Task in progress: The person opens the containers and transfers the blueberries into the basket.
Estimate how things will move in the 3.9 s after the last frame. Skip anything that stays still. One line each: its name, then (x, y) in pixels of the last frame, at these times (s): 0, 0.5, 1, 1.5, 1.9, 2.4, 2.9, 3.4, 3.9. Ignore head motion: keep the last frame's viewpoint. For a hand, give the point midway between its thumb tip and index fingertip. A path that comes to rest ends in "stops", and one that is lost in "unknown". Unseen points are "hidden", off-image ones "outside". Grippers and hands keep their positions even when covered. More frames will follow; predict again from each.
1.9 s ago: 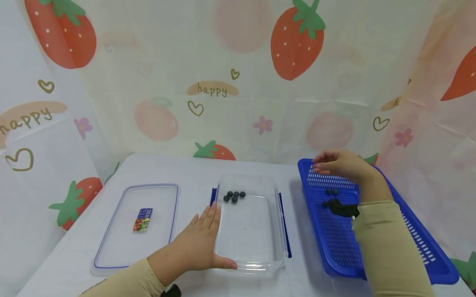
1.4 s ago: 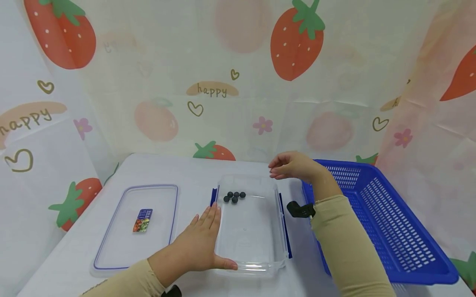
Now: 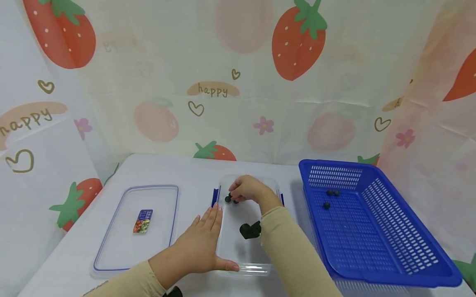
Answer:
blueberry: (228, 199) (228, 199) (227, 199) (225, 204) (224, 202) (223, 200) (230, 185) (260, 168) (309, 165)
right hand: (229, 191) (229, 195) (227, 197) (226, 199) (223, 200) (222, 197) (228, 182) (256, 168) (301, 164)

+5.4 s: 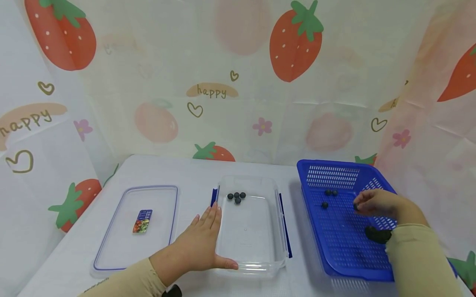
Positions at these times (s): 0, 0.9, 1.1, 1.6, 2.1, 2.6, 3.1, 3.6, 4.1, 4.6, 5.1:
blueberry: (356, 206) (338, 224) stops
blueberry: (237, 200) (237, 200) (237, 200) (237, 200) (237, 200) (237, 200) (237, 200) (237, 200) (234, 202) (225, 202) (224, 199)
right hand: (345, 203) (349, 195) (348, 190) (328, 174) (292, 166) (253, 170) (232, 175) (237, 190) (234, 198) (227, 201) (223, 197)

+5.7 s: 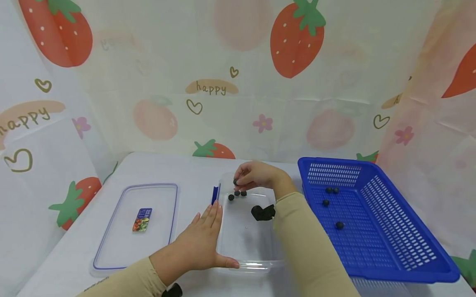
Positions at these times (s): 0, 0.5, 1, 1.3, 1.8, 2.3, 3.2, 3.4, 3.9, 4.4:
blueberry: (236, 181) (265, 169) (324, 172) (349, 188) (361, 200) (348, 208) stops
right hand: (234, 180) (261, 168) (315, 171) (338, 185) (350, 197) (351, 200) (330, 176) (318, 172) (287, 166) (252, 172)

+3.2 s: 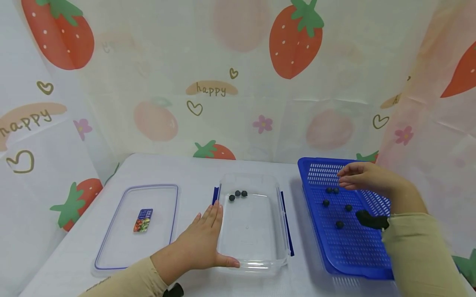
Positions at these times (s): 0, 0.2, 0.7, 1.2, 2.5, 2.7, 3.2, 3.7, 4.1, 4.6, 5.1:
blueberry: (232, 197) (232, 197) (232, 197) (232, 197) (232, 197) (231, 198) (227, 197) (225, 194) (227, 184) (243, 167) (272, 156)
right hand: (330, 176) (318, 172) (287, 166) (251, 172) (231, 190) (231, 193) (227, 196) (223, 192) (225, 183) (239, 168) (267, 158)

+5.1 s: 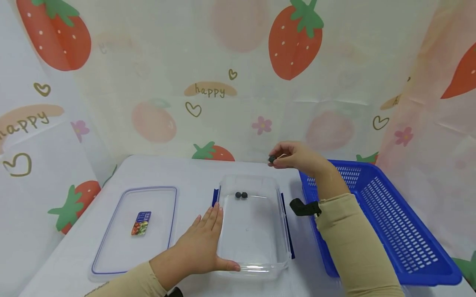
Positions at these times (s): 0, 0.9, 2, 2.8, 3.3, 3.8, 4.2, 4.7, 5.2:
blueberry: (271, 159) (351, 182) (339, 231) stops
right hand: (266, 160) (338, 180) (357, 214) (357, 199) (346, 180) (307, 164) (269, 165) (244, 170) (235, 181)

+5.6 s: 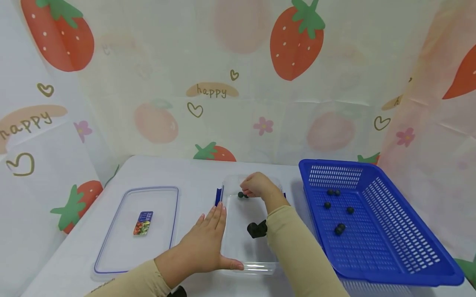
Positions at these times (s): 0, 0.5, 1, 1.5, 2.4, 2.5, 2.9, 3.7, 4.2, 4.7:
blueberry: (240, 195) (238, 194) (229, 196) (229, 196) (230, 184) (232, 179) (254, 166) (335, 173) (365, 194) (370, 204)
right hand: (238, 184) (238, 191) (229, 194) (228, 195) (227, 181) (229, 178) (250, 166) (324, 171) (354, 191) (356, 201)

